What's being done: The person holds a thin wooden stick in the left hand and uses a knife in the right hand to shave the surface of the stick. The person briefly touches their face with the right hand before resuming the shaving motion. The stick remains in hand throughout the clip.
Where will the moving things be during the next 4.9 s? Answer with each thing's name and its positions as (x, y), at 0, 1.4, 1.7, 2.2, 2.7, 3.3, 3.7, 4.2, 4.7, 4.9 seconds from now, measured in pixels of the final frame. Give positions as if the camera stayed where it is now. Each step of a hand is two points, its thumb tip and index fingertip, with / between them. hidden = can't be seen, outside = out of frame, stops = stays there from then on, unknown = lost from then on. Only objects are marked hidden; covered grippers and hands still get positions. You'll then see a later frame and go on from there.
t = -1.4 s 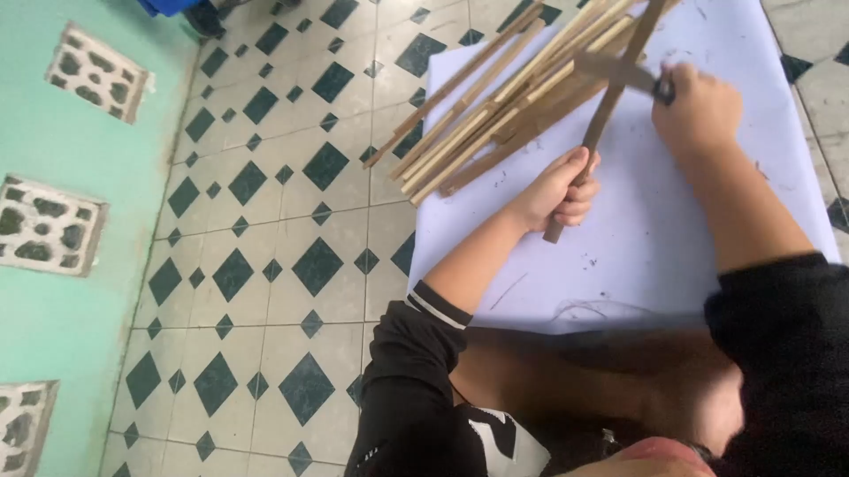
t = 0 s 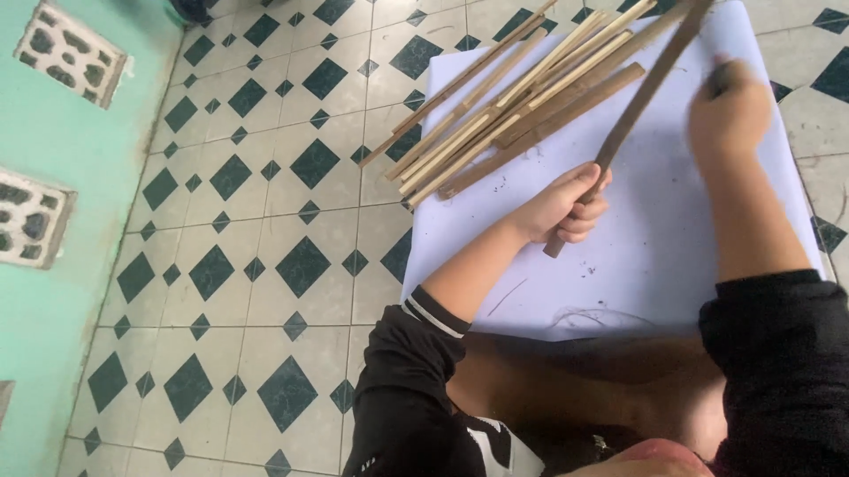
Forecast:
thin bamboo stick: (634, 111) (607, 98) (611, 96) (602, 92) (607, 95) (611, 96) (621, 100) (627, 94) (632, 90) (612, 85)
black-handled knife: (714, 74) (659, 95) (669, 84) (638, 115) (641, 98) (659, 86) (665, 95) (679, 79) (701, 62) (688, 79)
left hand: (597, 164)/(595, 192) (577, 135)/(580, 169) (578, 133)/(581, 171) (571, 134)/(579, 167) (575, 134)/(582, 172) (578, 135)/(582, 174) (583, 141)/(583, 182) (591, 146)/(579, 172) (588, 143)/(589, 174) (581, 138)/(584, 168)
right hand: (715, 82)/(706, 69) (666, 107)/(667, 102) (674, 87)/(687, 93) (648, 102)/(658, 107) (650, 94)/(664, 103) (662, 90)/(677, 93) (672, 102)/(668, 89) (679, 82)/(687, 89) (699, 66)/(693, 89) (680, 72)/(696, 103)

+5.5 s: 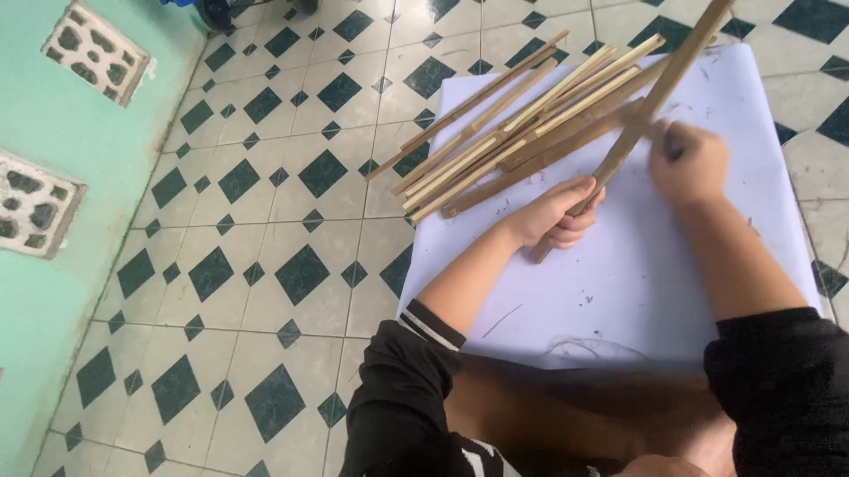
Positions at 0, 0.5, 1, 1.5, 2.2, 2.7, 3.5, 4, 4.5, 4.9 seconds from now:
thin bamboo stick: (637, 125) (646, 118) (632, 118) (621, 120) (623, 132) (618, 129) (618, 127) (627, 134) (623, 140) (622, 140)
black-handled knife: (663, 136) (697, 114) (678, 120) (642, 147) (685, 115) (656, 136) (645, 144) (646, 149) (647, 145) (687, 117)
left hand: (593, 179)/(589, 209) (593, 177)/(586, 211) (589, 169)/(583, 204) (587, 161)/(573, 205) (591, 168)/(574, 210) (590, 166)/(574, 207) (589, 165)/(574, 207) (586, 173)/(573, 214) stops
right hand: (663, 127)/(676, 158) (702, 102)/(702, 142) (680, 120)/(673, 120) (647, 134)/(661, 158) (681, 127)/(696, 140) (659, 127)/(662, 150) (652, 131)/(663, 152) (651, 132)/(664, 156) (649, 130)/(660, 156) (685, 116)/(687, 132)

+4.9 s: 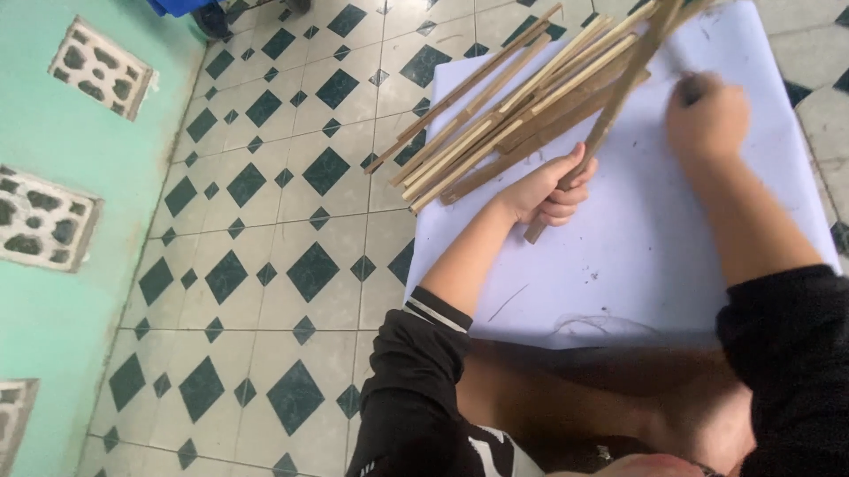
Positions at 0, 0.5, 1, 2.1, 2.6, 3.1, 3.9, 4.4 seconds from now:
black-handled knife: (686, 80) (672, 86) (639, 121) (648, 114) (709, 70) (668, 98) (686, 86) (664, 94)
right hand: (683, 79)/(687, 96) (678, 86)/(674, 104) (647, 113)/(646, 112) (650, 92)/(663, 115) (706, 72)/(714, 93) (672, 76)/(679, 108) (683, 81)/(691, 98) (670, 79)/(677, 103)

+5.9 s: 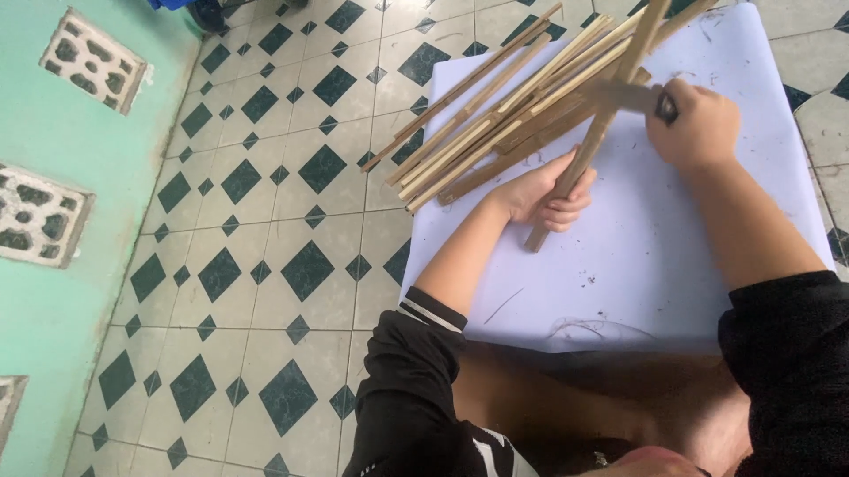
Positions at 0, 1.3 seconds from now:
thin bamboo stick: (605, 113) (577, 105)
black-handled knife: (655, 102) (622, 108)
left hand: (578, 147)/(567, 198) (558, 129)/(573, 176)
right hand: (657, 96)/(670, 107) (625, 120)/(648, 132)

